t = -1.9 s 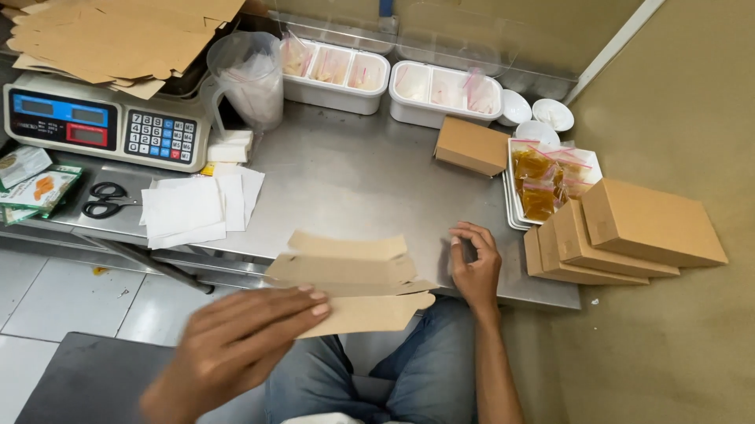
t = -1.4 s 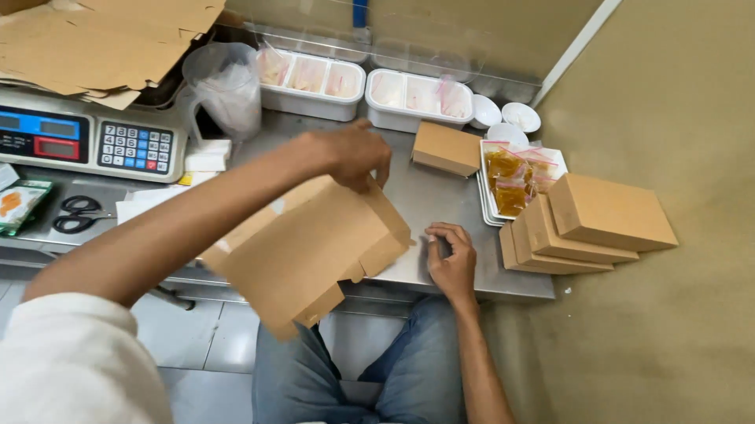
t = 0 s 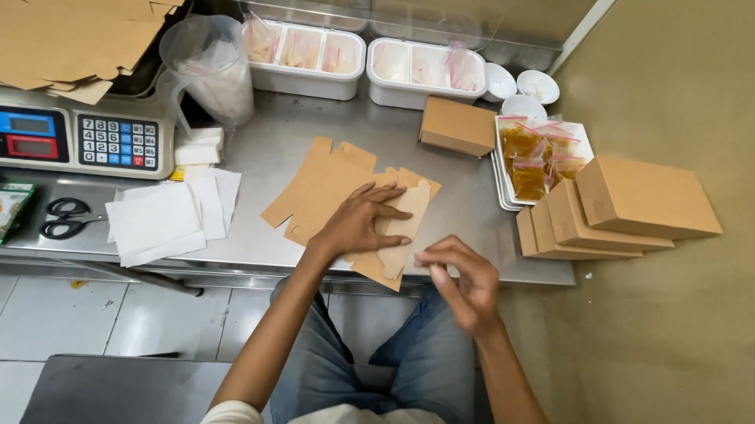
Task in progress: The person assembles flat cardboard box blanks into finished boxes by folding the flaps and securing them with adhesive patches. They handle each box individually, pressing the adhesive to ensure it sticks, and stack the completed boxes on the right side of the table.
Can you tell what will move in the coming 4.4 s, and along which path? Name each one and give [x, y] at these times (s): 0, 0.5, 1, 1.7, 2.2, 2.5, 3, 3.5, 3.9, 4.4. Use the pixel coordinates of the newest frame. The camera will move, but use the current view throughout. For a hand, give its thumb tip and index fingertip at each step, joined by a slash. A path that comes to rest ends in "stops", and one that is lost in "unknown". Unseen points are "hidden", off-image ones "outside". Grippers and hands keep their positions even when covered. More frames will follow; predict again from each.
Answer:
left hand: [408, 245]/[410, 218] [407, 245]/[408, 218] [407, 246]/[410, 219] [407, 234]/[411, 216] [406, 229]/[411, 216] stops

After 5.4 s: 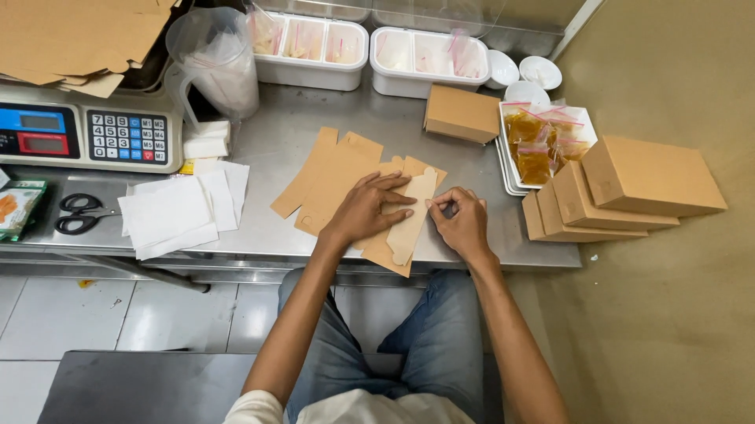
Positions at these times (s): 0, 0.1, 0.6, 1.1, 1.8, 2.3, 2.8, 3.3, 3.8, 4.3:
right hand: [429, 206]/[434, 204] [429, 207]/[433, 206] [411, 225]/[433, 183] [407, 252]/[429, 188] [415, 220]/[438, 187] [424, 199]/[438, 181] [431, 177]/[446, 160] [425, 203]/[444, 179] [411, 231]/[440, 183] [409, 243]/[439, 180]

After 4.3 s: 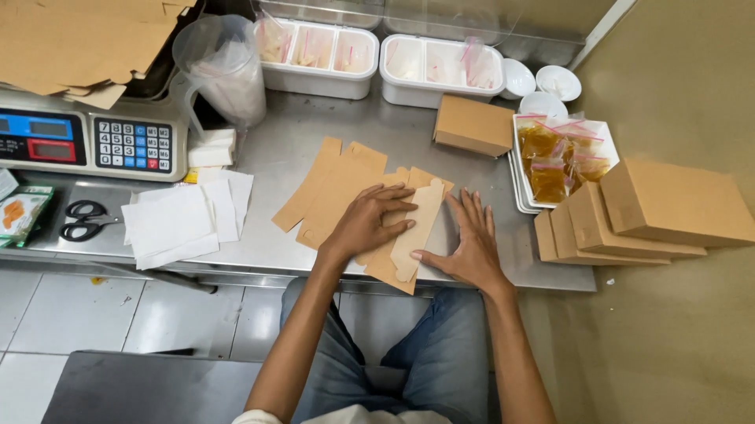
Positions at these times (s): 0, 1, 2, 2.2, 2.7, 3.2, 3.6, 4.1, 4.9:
left hand: [412, 226]/[418, 209] [412, 224]/[415, 206] [424, 238]/[422, 215] [425, 235]/[423, 213] [414, 227]/[419, 212] stops
right hand: [413, 260]/[447, 195] [422, 226]/[454, 193] [438, 205]/[460, 179] [440, 205]/[460, 179] [431, 217]/[456, 178] [422, 241]/[453, 194] [421, 249]/[452, 197] [424, 252]/[449, 200] [429, 234]/[436, 200]

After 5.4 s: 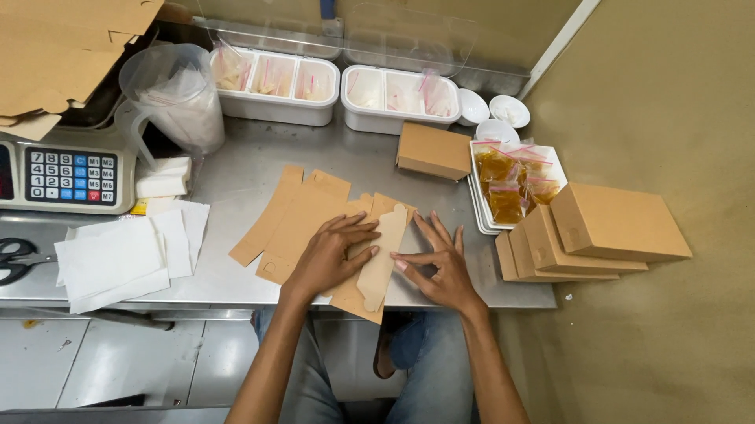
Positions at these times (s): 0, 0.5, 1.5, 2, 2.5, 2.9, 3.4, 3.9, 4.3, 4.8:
flat brown cardboard box blank: [324, 239] [325, 240] [336, 278] [338, 249] [331, 234] [330, 211] stops
left hand: [377, 252]/[383, 236] [381, 255]/[382, 227] [341, 274]/[345, 266] [366, 401]/[372, 371] [368, 291]/[355, 257] [373, 254]/[350, 224] [372, 265]/[355, 227] stops
right hand: [396, 265]/[390, 259] [405, 268]/[394, 254] [414, 280]/[418, 285] [371, 272]/[377, 258] [409, 267]/[412, 254] [389, 284]/[385, 270] [385, 254]/[396, 219] [378, 268]/[400, 218] [382, 279]/[398, 217] [374, 264]/[405, 216]

